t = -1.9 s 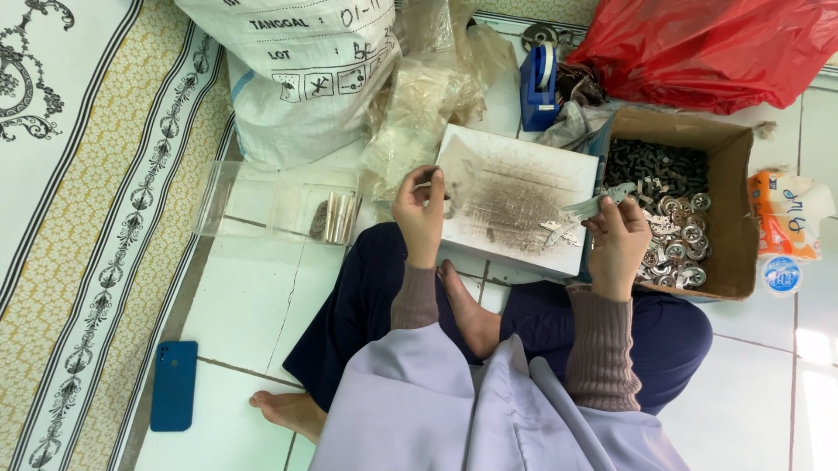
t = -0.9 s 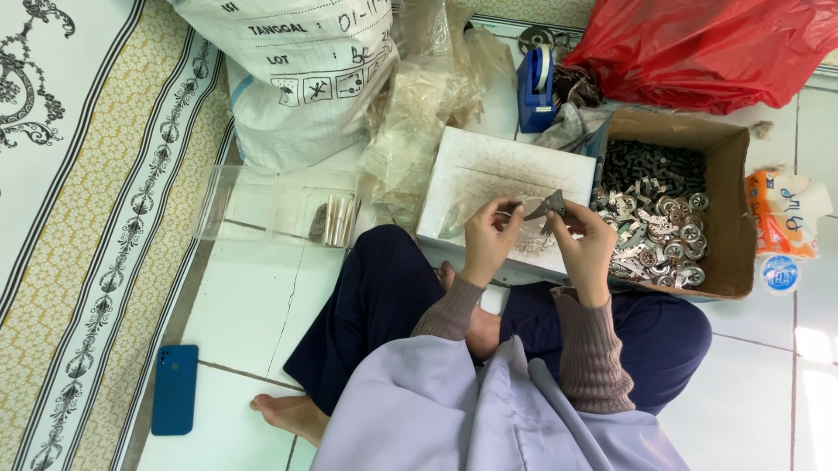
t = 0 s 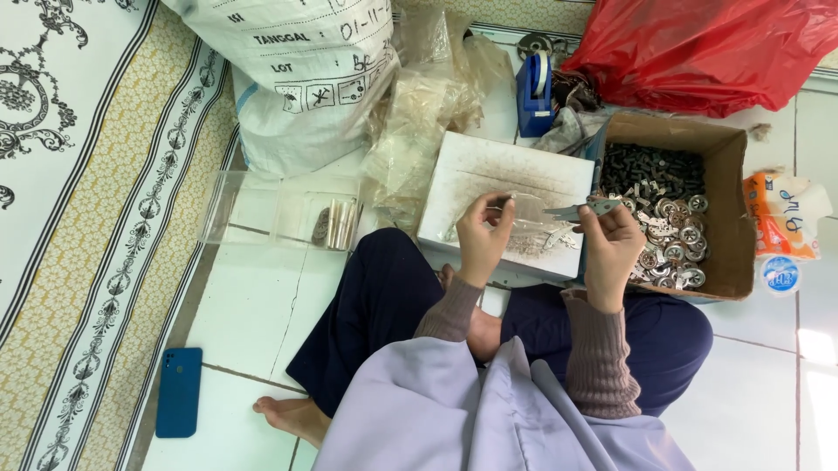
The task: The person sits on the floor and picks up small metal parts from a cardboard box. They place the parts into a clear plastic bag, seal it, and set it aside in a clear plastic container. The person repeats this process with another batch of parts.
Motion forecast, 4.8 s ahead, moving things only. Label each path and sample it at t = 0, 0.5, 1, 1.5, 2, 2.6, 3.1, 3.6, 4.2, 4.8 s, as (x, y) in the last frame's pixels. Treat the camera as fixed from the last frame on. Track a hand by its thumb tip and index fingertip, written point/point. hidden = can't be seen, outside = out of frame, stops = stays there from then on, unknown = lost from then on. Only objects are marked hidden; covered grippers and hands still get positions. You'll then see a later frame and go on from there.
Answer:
clear plastic bag: (513, 220) (506, 222) (468, 192) (512, 220) (470, 201) (489, 212) (487, 213) (486, 213) (486, 213) (503, 215)
bunch of flat metal parts: (585, 208) (556, 215) (606, 218) (544, 213) hidden hidden hidden hidden hidden hidden
bunch of flat metal parts: (560, 237) (560, 237) (560, 237) (556, 234) (553, 233) (550, 237) (557, 236) (557, 209) (542, 209) (573, 210)
left hand: (512, 203)/(509, 198) (515, 205)/(514, 202) (442, 180)/(439, 173) (518, 208)/(516, 204) (445, 180)/(443, 174) (523, 215)/(518, 212) (519, 216)/(517, 212) (511, 210)/(508, 206) (505, 208)/(502, 204) (504, 199)/(502, 194)
right hand: (583, 207)/(588, 200) (551, 214)/(558, 198) (613, 214)/(623, 206) (542, 208)/(551, 201) (554, 237)/(555, 213) (551, 252)/(549, 225) (548, 238)/(550, 227) (557, 213)/(562, 203) (548, 214)/(549, 207) (572, 214)/(577, 206)

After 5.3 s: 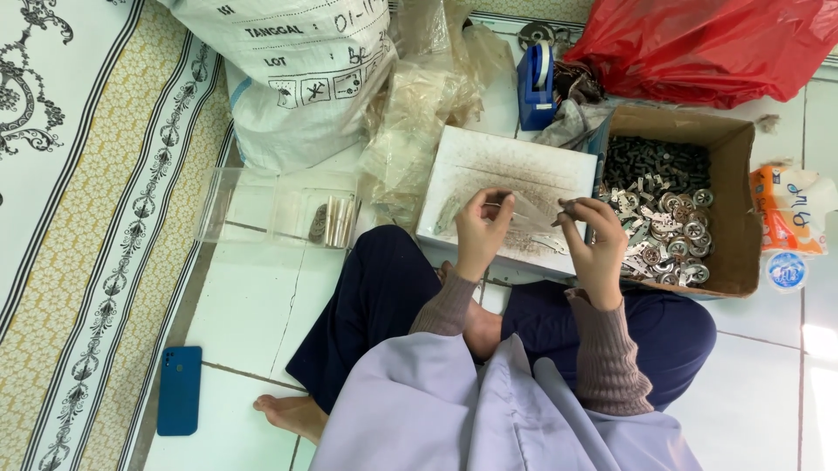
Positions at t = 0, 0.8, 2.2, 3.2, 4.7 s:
clear plastic bag: (504, 211) (513, 214) (499, 204) (514, 210) (528, 235)
left hand: (513, 198)/(512, 194) (526, 197)/(523, 194) (519, 200)/(517, 195) (500, 190)/(497, 185) (529, 192)/(533, 190)
right hand: (561, 213)/(564, 206) (542, 216)/(547, 199) (581, 216)/(579, 208) (548, 253)/(555, 242) (539, 232)/(531, 221)

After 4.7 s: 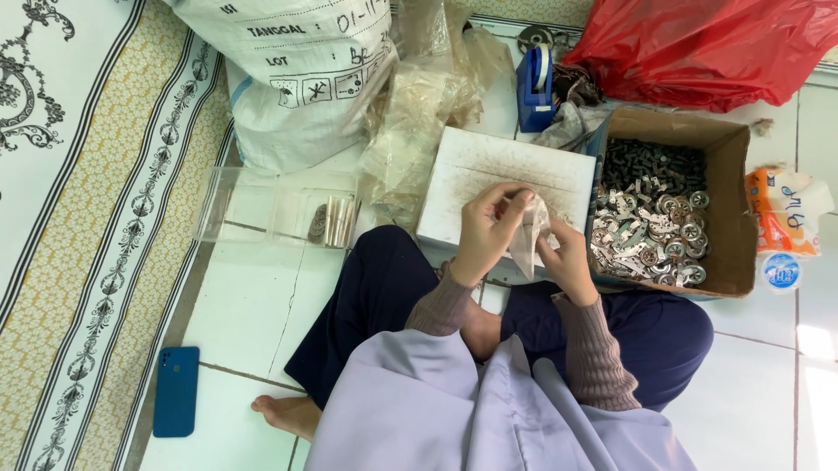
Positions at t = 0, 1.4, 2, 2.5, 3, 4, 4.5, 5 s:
clear plastic bag: (528, 235) (520, 224) (520, 244) (513, 258) (526, 237) (535, 220) (525, 226) (518, 223)
left hand: (529, 192)/(534, 190) (492, 208)/(489, 192) (528, 210)/(515, 210) (509, 207)/(499, 232) (529, 238)/(514, 180) (530, 212)/(523, 206) (497, 202)/(509, 202) (492, 196)/(500, 205)
right hand: (538, 233)/(530, 222) (557, 229)/(553, 223) (540, 236)/(537, 231) (550, 242)/(538, 242) (550, 253)/(552, 250) (556, 228)/(563, 210) (569, 215)/(571, 216) (549, 208)/(546, 200)

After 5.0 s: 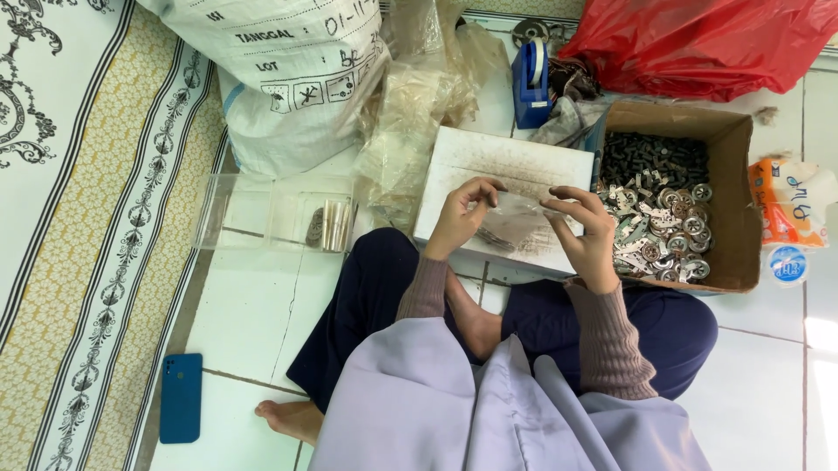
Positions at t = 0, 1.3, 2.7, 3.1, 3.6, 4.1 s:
left hand: (488, 197)/(496, 207) (505, 195)/(513, 207) (517, 194)/(520, 184) (524, 202)/(527, 187) (506, 187)/(516, 185) (527, 201)/(530, 189)
right hand: (546, 209)/(543, 201) (557, 216)/(572, 188) (565, 207)/(563, 200) (564, 214)/(571, 197) (576, 210)/(568, 210) (559, 210)/(572, 194)

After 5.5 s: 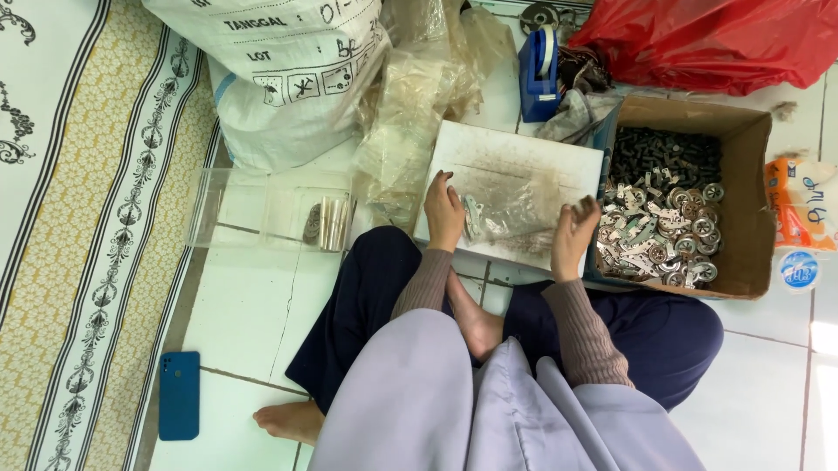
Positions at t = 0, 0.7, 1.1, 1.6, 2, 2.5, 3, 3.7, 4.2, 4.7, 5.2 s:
clear plastic bag: (513, 209) (530, 205) (517, 217) (520, 213) (520, 202) (517, 199) (524, 197) (525, 218) (513, 209) (512, 210) (509, 216)
left hand: (449, 186)/(450, 171) (505, 225)/(492, 193) (496, 216)/(487, 190) (503, 218)/(489, 190) (520, 218)/(511, 190) (520, 218)/(510, 190) (519, 216)/(507, 188) (514, 177)/(518, 169) (482, 157)/(484, 139) (506, 168)/(502, 149) (500, 170)/(507, 166)
right hand: (567, 204)/(593, 194) (485, 213)/(488, 186) (529, 199)/(535, 172) (546, 190)/(563, 162) (557, 194)/(565, 177) (562, 194)/(584, 174) (568, 179)/(576, 173) (555, 178)/(560, 160) (562, 181)/(556, 185) (562, 193)/(550, 180) (552, 186)/(550, 187)

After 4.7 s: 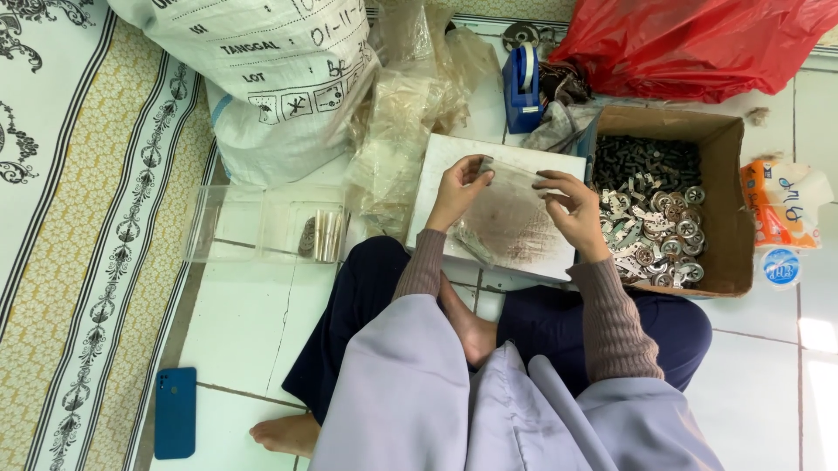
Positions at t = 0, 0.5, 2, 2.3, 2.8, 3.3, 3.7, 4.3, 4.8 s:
left hand: (494, 175)/(489, 157) (488, 177)/(494, 173) (480, 196)/(483, 170) (486, 188)/(485, 166) (483, 192)/(485, 183) (486, 195)/(480, 185) (486, 200)/(483, 188) (463, 187)/(471, 178) (479, 196)/(476, 189)
right hand: (547, 196)/(534, 184) (537, 190)/(536, 191) (528, 199)/(519, 200) (517, 208)/(512, 199) (516, 202)/(514, 196) (518, 207)/(510, 202) (505, 207)/(509, 195) (512, 208)/(503, 208) (501, 212)/(515, 183)

